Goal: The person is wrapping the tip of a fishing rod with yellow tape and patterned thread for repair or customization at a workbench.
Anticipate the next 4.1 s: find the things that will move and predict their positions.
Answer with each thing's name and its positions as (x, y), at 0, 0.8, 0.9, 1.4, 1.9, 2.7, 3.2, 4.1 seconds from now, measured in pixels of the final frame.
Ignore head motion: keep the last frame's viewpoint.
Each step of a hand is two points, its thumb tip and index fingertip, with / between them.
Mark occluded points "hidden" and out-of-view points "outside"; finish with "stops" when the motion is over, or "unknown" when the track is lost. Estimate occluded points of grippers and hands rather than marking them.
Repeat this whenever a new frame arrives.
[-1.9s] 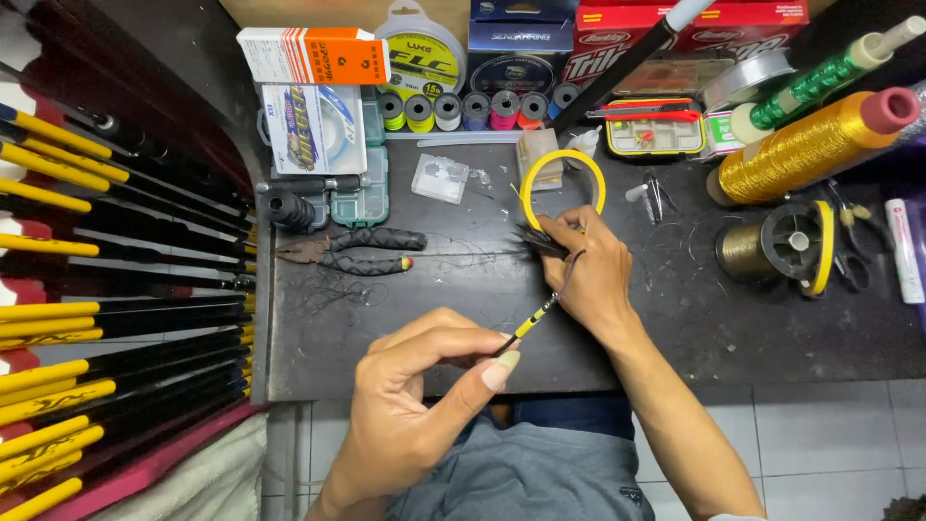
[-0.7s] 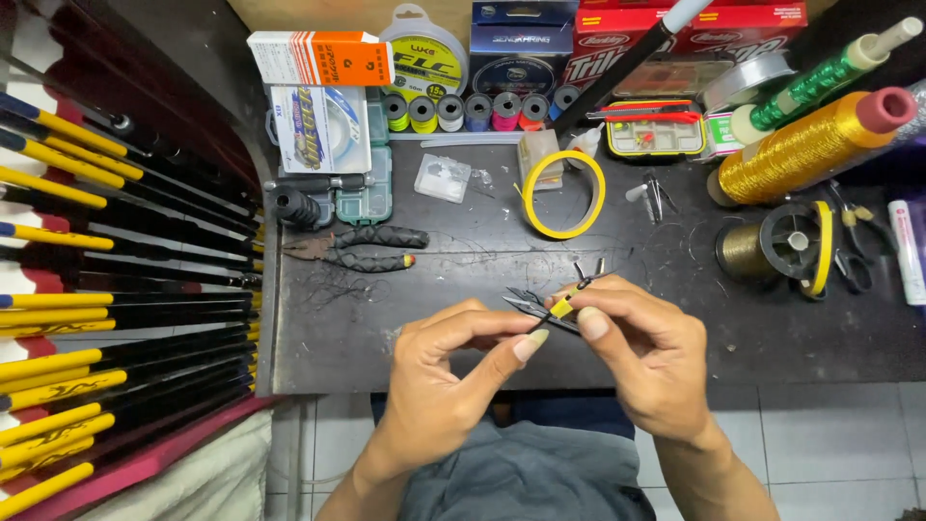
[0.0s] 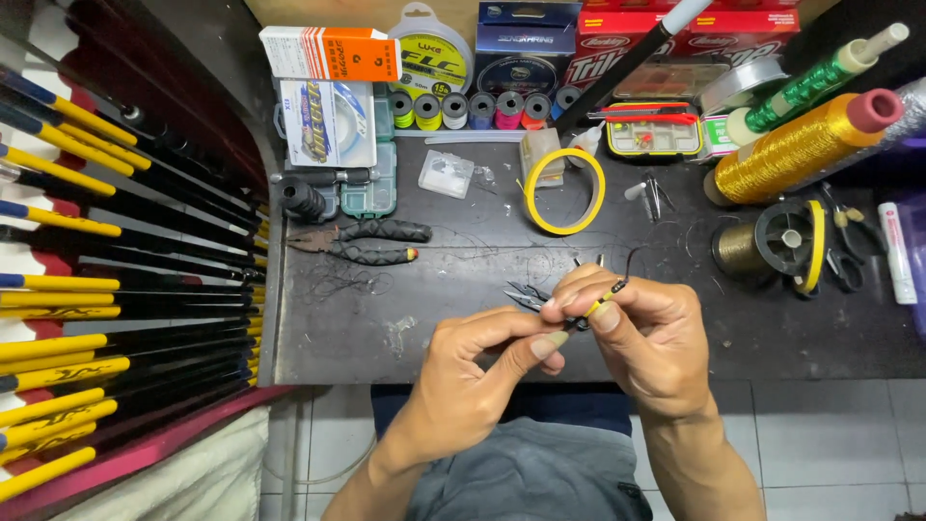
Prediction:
black telescopic fishing rod with yellow bands: (579, 323) (511, 384) (508, 383) (511, 383) (513, 374) (525, 373) (531, 373) (535, 368)
left hand: (552, 339)/(565, 343) (496, 404)/(504, 391) (496, 406)/(504, 389) (500, 405)/(506, 386) (506, 393)/(506, 383) (530, 385)/(514, 381) (530, 392)/(537, 382) (531, 376)/(537, 365)
right hand: (595, 309)/(569, 313) (540, 368)/(518, 361) (542, 366)/(524, 352) (542, 364)/(533, 359) (540, 355)/(534, 350) (551, 354)/(548, 349) (566, 358)/(551, 349) (564, 343)/(558, 342)

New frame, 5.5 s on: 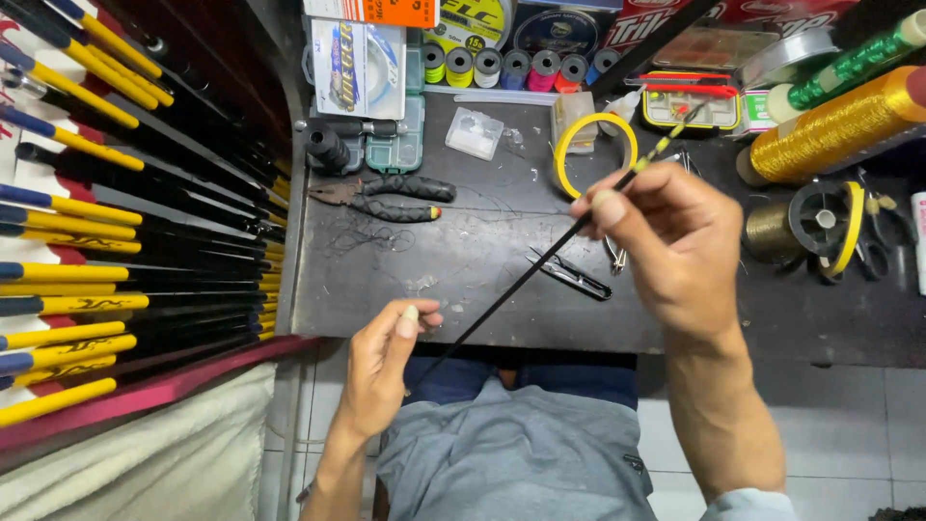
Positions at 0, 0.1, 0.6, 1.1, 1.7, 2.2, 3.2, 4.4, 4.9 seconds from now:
black telescopic fishing rod with yellow bands: (528, 275) (544, 250) (539, 262) (515, 306) (586, 224) (567, 191) (593, 190) (646, 206) (662, 195)
yellow tape roll: (595, 155) (595, 155) (595, 155) (595, 155) (595, 155) (612, 141) (709, 170) (688, 240) (686, 233)
left hand: (409, 319)/(439, 310) (391, 343)/(422, 332) (429, 381)/(436, 369) (480, 359)/(477, 346) (573, 256)/(574, 243) (541, 237)/(539, 226) (569, 237)/(567, 203) (620, 235)/(630, 197) (604, 236)/(644, 202)
right hand: (600, 198)/(621, 218) (634, 151)/(650, 165) outside/(784, 14) (612, 214)/(611, 207) (663, 148)/(633, 142) (601, 167)/(603, 161) (762, 188)/(729, 191) (726, 277)/(706, 250) (722, 266)/(699, 239)

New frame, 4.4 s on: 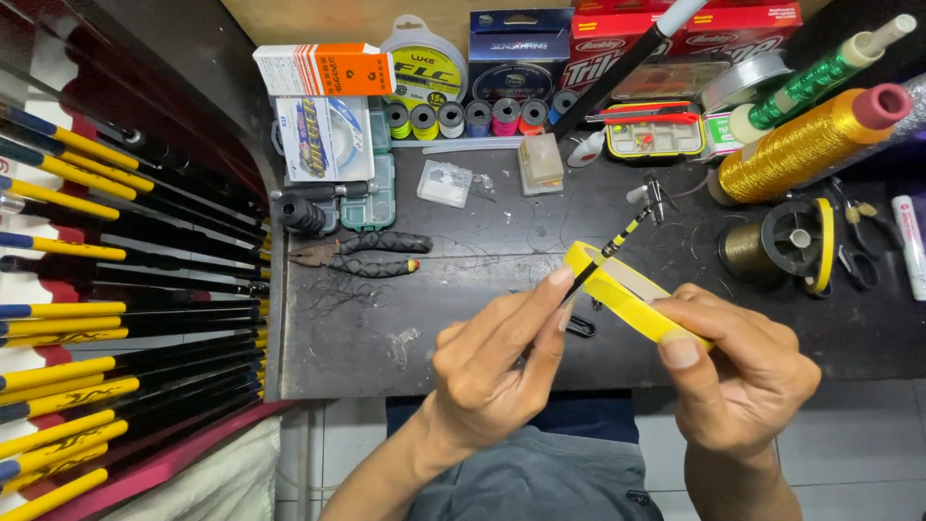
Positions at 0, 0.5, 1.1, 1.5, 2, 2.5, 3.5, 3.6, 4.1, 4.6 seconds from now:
black telescopic fishing rod with yellow bands: (579, 281) (596, 267) (597, 304) (580, 312) (582, 318) (579, 321) (594, 323) (589, 314) (549, 322) (519, 348)
yellow tape roll: (637, 298) (633, 293) (648, 276) (656, 270) (646, 274) (632, 281) (607, 266) (598, 267) (537, 302) (550, 277)
left hand: (560, 307)/(560, 277) (548, 306)/(575, 279) (569, 338)/(589, 292) (582, 342)/(556, 334) (590, 349)/(562, 330) (593, 352)/(564, 326) (578, 338)/(596, 344) (581, 330)/(588, 326) (548, 356)/(552, 319) (444, 423)/(462, 426)
right hand: (672, 340)/(656, 306) (665, 330)/(646, 297) (651, 298)/(644, 293) (642, 289)/(670, 341) (633, 298)/(658, 341) (649, 320)/(648, 338) (621, 314)/(633, 329) (617, 300)/(617, 247) (578, 300)/(564, 298) (598, 268)/(587, 264)

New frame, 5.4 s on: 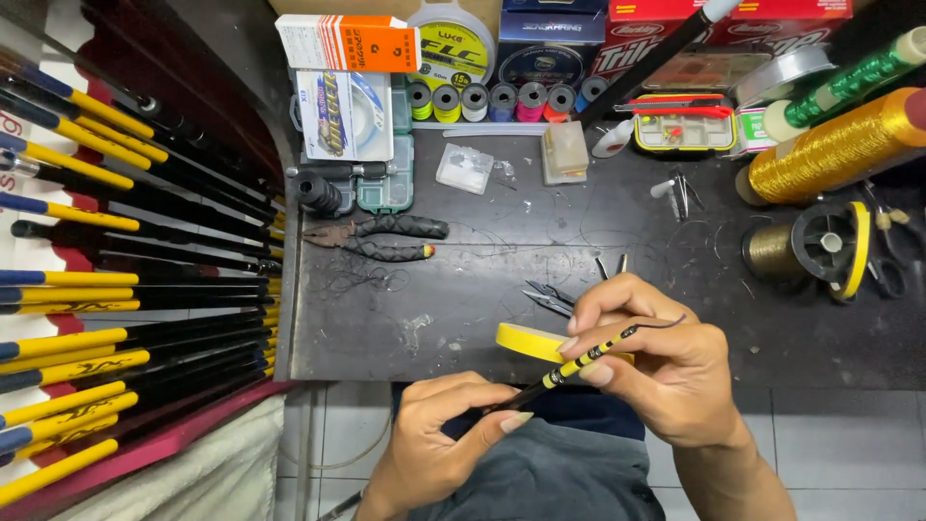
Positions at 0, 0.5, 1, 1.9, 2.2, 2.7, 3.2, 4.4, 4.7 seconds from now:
black telescopic fishing rod with yellow bands: (535, 389) (537, 389) (537, 386) (593, 307) (598, 310) (599, 313) (616, 323) (535, 382) (541, 386)
yellow tape roll: (547, 346) (547, 347) (547, 346) (677, 294) (676, 277) (674, 269) (660, 271) (564, 343) (559, 340)
left hand: (519, 414)/(520, 399) (520, 414)/(524, 399) (521, 413)/(521, 397) (601, 334)/(577, 317) (591, 337)/(577, 332) (615, 344)/(588, 320) (610, 347)/(591, 349) (521, 404)/(523, 387) (533, 410)/(537, 388)
right hand: (582, 366)/(566, 348) (588, 366)/(567, 357) (589, 361)/(564, 355) (700, 339)/(691, 348) (673, 306)/(680, 328) (665, 301)/(670, 321) (661, 301)/(659, 320) (588, 351)/(570, 331) (587, 363)/(572, 352)

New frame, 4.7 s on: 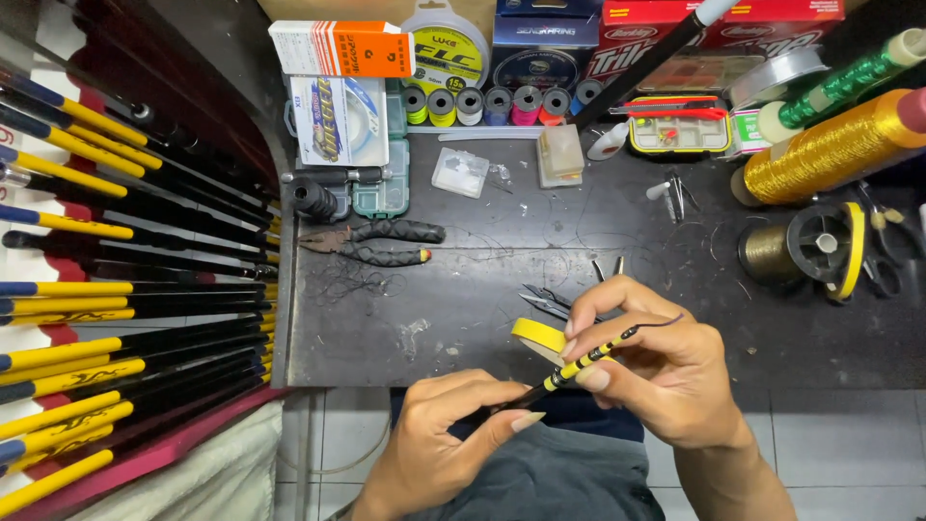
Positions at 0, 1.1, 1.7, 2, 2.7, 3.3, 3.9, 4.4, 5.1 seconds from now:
black telescopic fishing rod with yellow bands: (537, 392) (553, 392) (583, 314) (592, 321) (594, 330) (523, 311) (519, 313) (550, 331) (524, 316)
yellow tape roll: (554, 346) (592, 339) (716, 297) (728, 280) (692, 279) (625, 330) (588, 417) (625, 471) (584, 396)
black thread snips: (548, 302) (548, 302) (548, 302) (548, 302) (548, 302) (588, 317) (624, 290) (656, 331) (681, 308)
left hand: (528, 416)/(532, 394) (500, 469)/(478, 431) (598, 336)/(569, 326) (589, 345)/(577, 340) (583, 357)/(607, 354) (558, 306)/(548, 298) (554, 315)/(543, 296) (587, 333)/(573, 321) (562, 319)/(549, 307)
right hand: (582, 369)/(567, 358) (630, 354)/(611, 336) (658, 314)/(663, 332) (643, 310)/(673, 348) (630, 312)/(640, 338) (619, 314)/(590, 286) (625, 303)/(617, 278) (633, 337)/(671, 284) (649, 351)/(625, 283)

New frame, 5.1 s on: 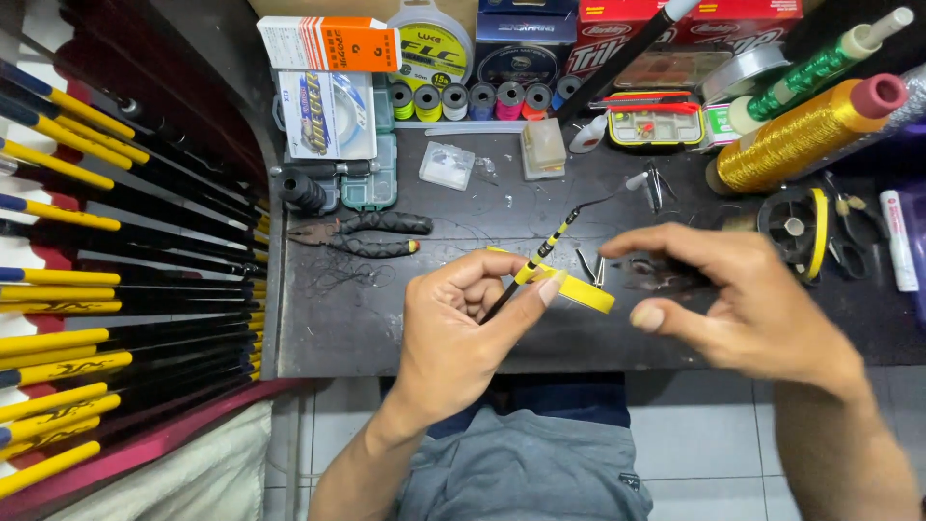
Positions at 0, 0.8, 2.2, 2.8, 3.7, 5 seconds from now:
black telescopic fishing rod with yellow bands: (512, 288) (507, 273) (527, 279) (540, 278) (569, 299) (511, 350)
yellow tape roll: (561, 282) (708, 272) (607, 282) stops
black thread snips: (658, 269) (690, 351) (620, 275) (667, 257) (645, 242) (645, 242)
left hand: (549, 288)/(536, 279) (531, 295)/(511, 233) (528, 303)/(524, 291) (533, 302)/(534, 287) (548, 313)/(566, 313) (508, 371)/(507, 354)
right hand: (631, 316)/(608, 256) (670, 329)/(681, 313) (601, 280)/(626, 267) (656, 258)/(678, 244) (599, 280)/(570, 285) (548, 321)/(531, 321)

